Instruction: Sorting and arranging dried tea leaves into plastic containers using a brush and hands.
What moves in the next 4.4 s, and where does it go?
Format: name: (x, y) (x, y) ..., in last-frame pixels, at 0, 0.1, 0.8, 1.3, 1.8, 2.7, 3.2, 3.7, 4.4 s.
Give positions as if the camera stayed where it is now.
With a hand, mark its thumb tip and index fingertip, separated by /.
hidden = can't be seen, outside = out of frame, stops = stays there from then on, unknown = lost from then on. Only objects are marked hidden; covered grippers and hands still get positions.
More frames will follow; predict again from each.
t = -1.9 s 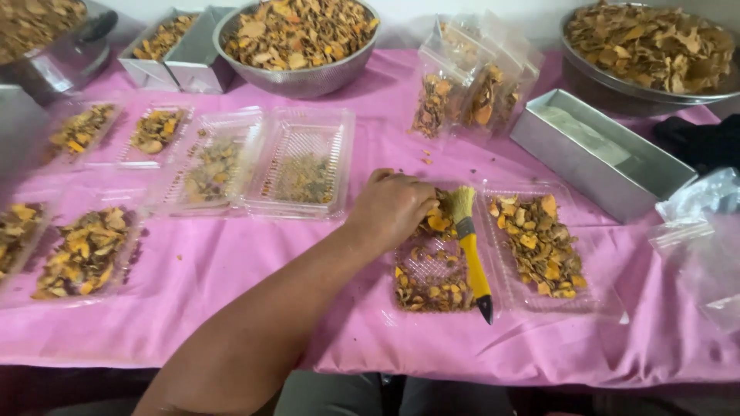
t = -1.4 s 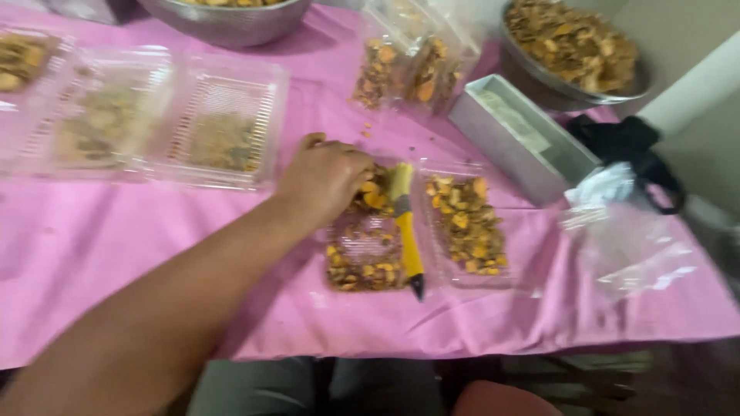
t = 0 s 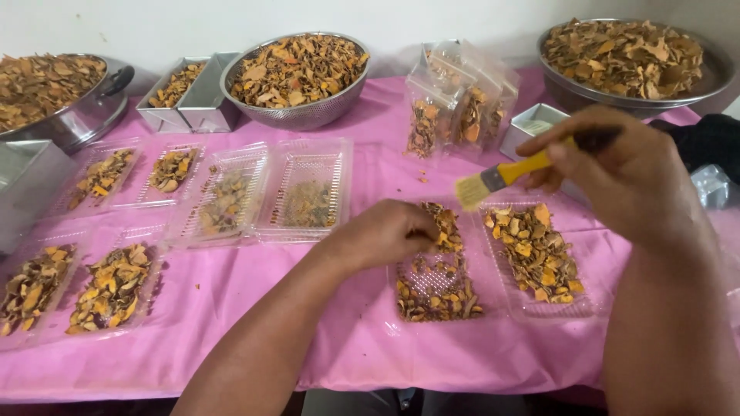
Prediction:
yellow-handled brush with black tip: (526, 166) (523, 162) (516, 168) (529, 167) (523, 181) (557, 158) (554, 181) (585, 256) (583, 270)
left hand: (435, 251)/(437, 249) (436, 274)/(449, 268) (387, 291)/(417, 306) (427, 242)/(434, 235) (426, 217)/(431, 193) (433, 201)/(431, 187) (424, 242)/(455, 218) (415, 291)/(465, 287) (413, 322)/(429, 309)
right hand: (548, 156)/(539, 148) (540, 136)/(532, 141) (539, 139)/(536, 140) (567, 129)/(557, 135) (563, 161)/(551, 164) (600, 130)/(587, 144) (596, 154)/(591, 156) (636, 237)/(601, 242) (642, 256)/(604, 264)

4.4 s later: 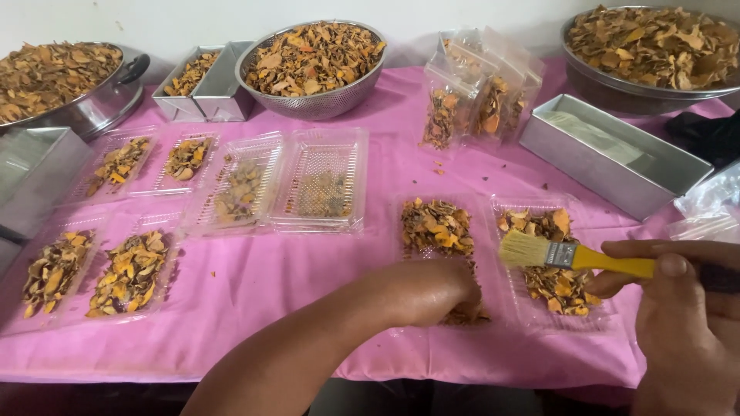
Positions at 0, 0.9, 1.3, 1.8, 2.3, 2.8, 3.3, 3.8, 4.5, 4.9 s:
yellow-handled brush with black tip: (607, 262) (544, 257) (570, 278) (585, 285) (575, 286) (577, 286) (579, 287) (562, 272) (538, 280) (493, 292)
left hand: (428, 312)/(446, 299) (445, 215)/(454, 203) (446, 209)/(454, 196) (434, 220)/(463, 204) (425, 302)/(476, 317) (422, 303)/(436, 306) (425, 300)/(431, 309) (462, 245)/(472, 229) (415, 206)/(452, 178) (403, 211)/(434, 193)
right hand: (672, 248)/(630, 256) (588, 265)/(572, 263) (617, 274)/(605, 272) (638, 282)/(600, 272) (617, 285)/(607, 281) (617, 283)/(609, 279) (624, 280)/(615, 280) (619, 279)/(609, 273) (558, 278)/(553, 267) (505, 299)/(496, 278)

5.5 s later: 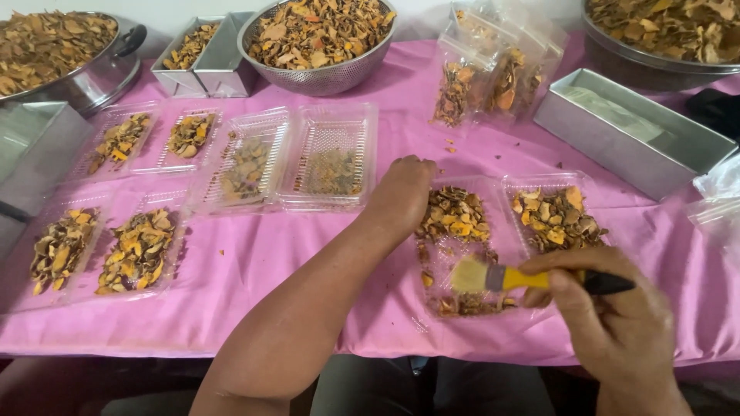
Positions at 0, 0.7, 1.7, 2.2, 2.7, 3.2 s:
yellow-handled brush with black tip: (530, 280) (510, 276) (532, 301) (526, 299) (498, 295) (499, 311)
left hand: (411, 189)/(429, 195) (410, 187)/(427, 199) (232, 209)/(252, 217) (278, 223)/(265, 186) (258, 209)/(274, 188) (256, 213)/(277, 189)
right hand: (552, 275)/(536, 263) (526, 279)/(510, 257) (550, 315)/(548, 295) (546, 311)/(539, 290) (494, 331)/(493, 303) (558, 352)/(472, 315)

